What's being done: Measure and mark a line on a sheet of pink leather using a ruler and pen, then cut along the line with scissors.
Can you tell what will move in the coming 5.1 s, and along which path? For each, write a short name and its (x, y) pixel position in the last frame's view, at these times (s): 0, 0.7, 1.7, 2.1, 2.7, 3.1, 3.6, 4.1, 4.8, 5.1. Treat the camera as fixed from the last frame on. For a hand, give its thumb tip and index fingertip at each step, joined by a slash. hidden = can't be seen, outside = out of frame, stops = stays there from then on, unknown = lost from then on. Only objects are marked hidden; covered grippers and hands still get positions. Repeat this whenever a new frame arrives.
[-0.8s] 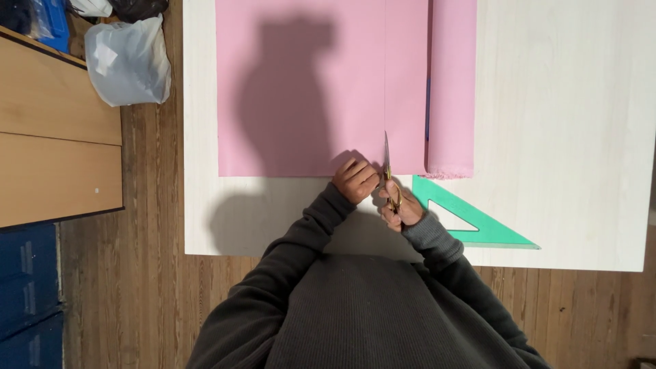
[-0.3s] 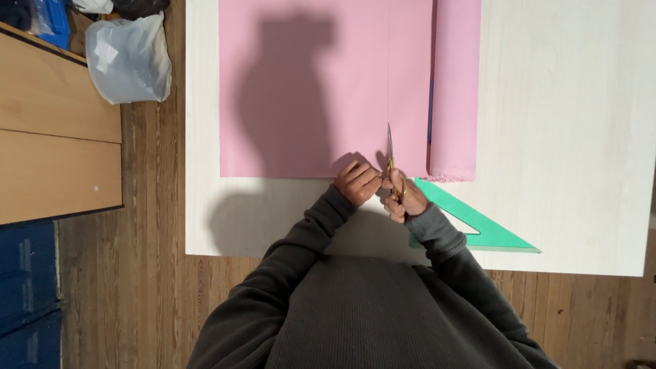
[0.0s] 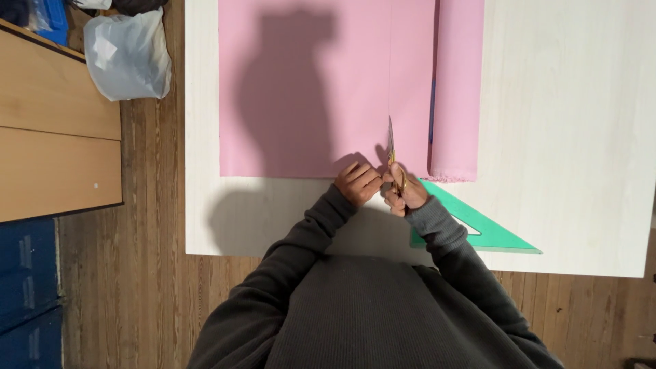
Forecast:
gold-handled scissors: (393, 160) (392, 141) (393, 114) (393, 101) (394, 84) (392, 77) (396, 79) (396, 70) (397, 53) (398, 47)
left hand: (377, 179)/(374, 181) (377, 180)/(376, 181) (379, 179)/(379, 178) (378, 178)/(380, 175) (377, 178)/(379, 176) (386, 177)/(381, 164) (396, 162)/(368, 117) stops
right hand: (397, 159)/(389, 183) (399, 140)/(388, 163) (399, 113)/(391, 137) (400, 100)/(391, 125) (401, 82)/(391, 109) (401, 75)/(392, 104) (402, 80)/(389, 107) (401, 69)/(390, 98) (401, 52)/(391, 79) (402, 45)/(392, 73)

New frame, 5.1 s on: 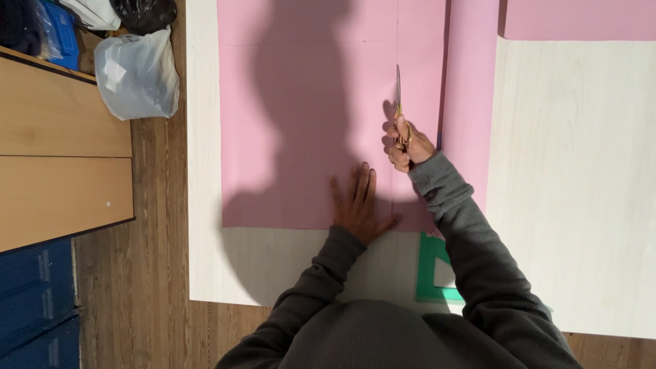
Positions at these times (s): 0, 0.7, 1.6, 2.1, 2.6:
gold-handled scissors: (399, 110) (400, 93) (402, 67) (403, 51) (403, 40)
right hand: (403, 111)/(393, 134) (406, 94)/(396, 120) (408, 66)/(398, 94) (407, 50)/(399, 80) (406, 37)/(400, 69)

